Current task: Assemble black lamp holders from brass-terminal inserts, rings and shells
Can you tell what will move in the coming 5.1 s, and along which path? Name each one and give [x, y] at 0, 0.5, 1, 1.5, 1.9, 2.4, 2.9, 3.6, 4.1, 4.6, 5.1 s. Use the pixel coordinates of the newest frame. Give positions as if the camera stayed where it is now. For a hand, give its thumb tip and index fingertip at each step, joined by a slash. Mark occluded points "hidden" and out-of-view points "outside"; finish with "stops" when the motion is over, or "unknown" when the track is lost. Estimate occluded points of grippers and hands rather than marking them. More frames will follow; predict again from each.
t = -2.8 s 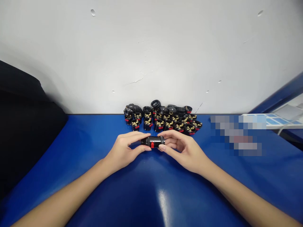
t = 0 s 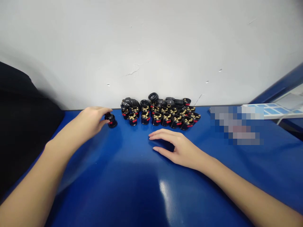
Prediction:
black lamp holder with cap and red button: [111, 120] [111, 109] [113, 106] [114, 107] [112, 104] stops
brass-terminal insert with red button: [133, 119] [133, 119] [133, 119] [133, 119] [133, 119] [133, 119] [133, 119] [133, 119] [133, 119] [133, 119] [139, 125]
left hand: [108, 118]/[112, 113] [106, 106]/[112, 102] [110, 105]/[114, 101] [116, 109]/[120, 106] [132, 128]/[135, 128] [125, 120]/[122, 124] [126, 120]/[124, 108] [125, 118]/[127, 113] [125, 118]/[125, 110] [126, 117]/[128, 111] [136, 128]/[140, 124]

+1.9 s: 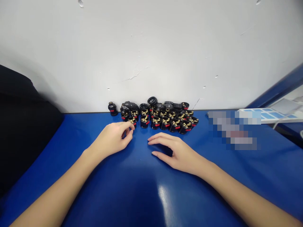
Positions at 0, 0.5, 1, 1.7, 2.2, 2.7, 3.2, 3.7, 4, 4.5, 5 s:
brass-terminal insert with red button: [132, 123] [132, 123] [132, 123] [132, 123] [132, 123] [132, 123] [138, 129] [151, 144] [152, 146] stops
left hand: [131, 132]/[134, 132] [124, 123]/[121, 128] [125, 123]/[124, 112] [125, 122]/[126, 117] [125, 122]/[125, 114] [125, 121]/[127, 115] [135, 132]/[139, 128] [136, 131]/[137, 131] [125, 119]/[124, 117] [126, 110]/[121, 105] [130, 104]/[127, 100]
right hand: [153, 152]/[147, 146] [154, 152]/[147, 146] [153, 152]/[147, 147] [153, 152]/[148, 147] [154, 152]/[148, 147] [154, 151]/[147, 147] [154, 147]/[150, 140] [152, 152]/[148, 136] [152, 154]/[148, 141] stops

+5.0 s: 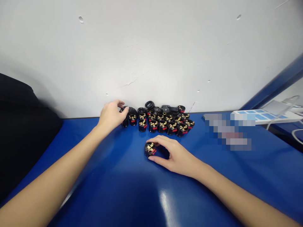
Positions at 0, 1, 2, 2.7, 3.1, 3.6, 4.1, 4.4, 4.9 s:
black domed shell cap: [123, 111] [121, 95] [134, 145] [135, 145] [131, 148] stops
black threaded ring: [142, 110] [142, 110] [142, 110] [142, 110] [142, 110] [142, 110] [141, 110] [140, 108] [159, 142]
left hand: [128, 108]/[125, 105] [125, 93]/[121, 88] [137, 150]/[143, 140] [138, 148]/[145, 141] [139, 150]/[145, 142] [143, 154]/[147, 140] stops
right hand: [150, 157]/[146, 145] [150, 157]/[146, 144] [151, 154]/[149, 141] [152, 154]/[149, 146] [152, 156]/[149, 145] [156, 124]/[147, 124] [136, 114]/[139, 115] [138, 112]/[139, 115] [163, 150]/[158, 153]

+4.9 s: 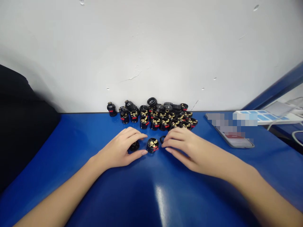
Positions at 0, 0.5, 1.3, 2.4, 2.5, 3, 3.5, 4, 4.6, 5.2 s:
brass-terminal insert with red button: [152, 146] [153, 146] [151, 142] stops
left hand: [146, 152]/[149, 138] [147, 153]/[150, 138] [148, 149]/[149, 138] [147, 146]/[147, 137] [147, 147]/[148, 137] [148, 149]/[149, 139] [149, 149]/[151, 138] [147, 145]/[151, 138] [149, 149]/[151, 137] [150, 150]/[152, 136]
right hand: [168, 149]/[162, 151] [156, 154]/[154, 139] [158, 149]/[153, 133] [163, 146]/[161, 134] [162, 148]/[162, 136] [159, 151]/[158, 142] [159, 151]/[157, 139] [160, 152]/[158, 137] stops

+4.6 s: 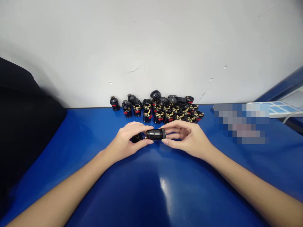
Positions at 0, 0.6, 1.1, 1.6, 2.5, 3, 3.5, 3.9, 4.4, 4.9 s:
left hand: [152, 142]/[154, 129] [153, 143]/[155, 128] [151, 140]/[155, 131] [154, 143]/[155, 130] [152, 140]/[156, 125] [153, 141]/[152, 122] [153, 143]/[153, 124] [153, 143]/[154, 130] [154, 145]/[155, 130] [153, 141]/[153, 128]

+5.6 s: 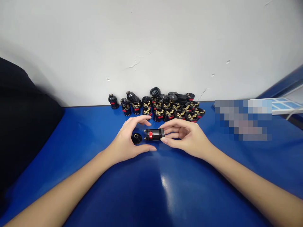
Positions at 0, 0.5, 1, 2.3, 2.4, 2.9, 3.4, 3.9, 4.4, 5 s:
left hand: [156, 149]/[150, 118] [153, 146]/[150, 120] [156, 149]/[150, 117] [152, 138]/[151, 122] [154, 145]/[149, 119] [149, 136]/[152, 123] [156, 149]/[151, 118] [153, 140]/[152, 122] [153, 141]/[153, 123] [156, 147]/[150, 119]

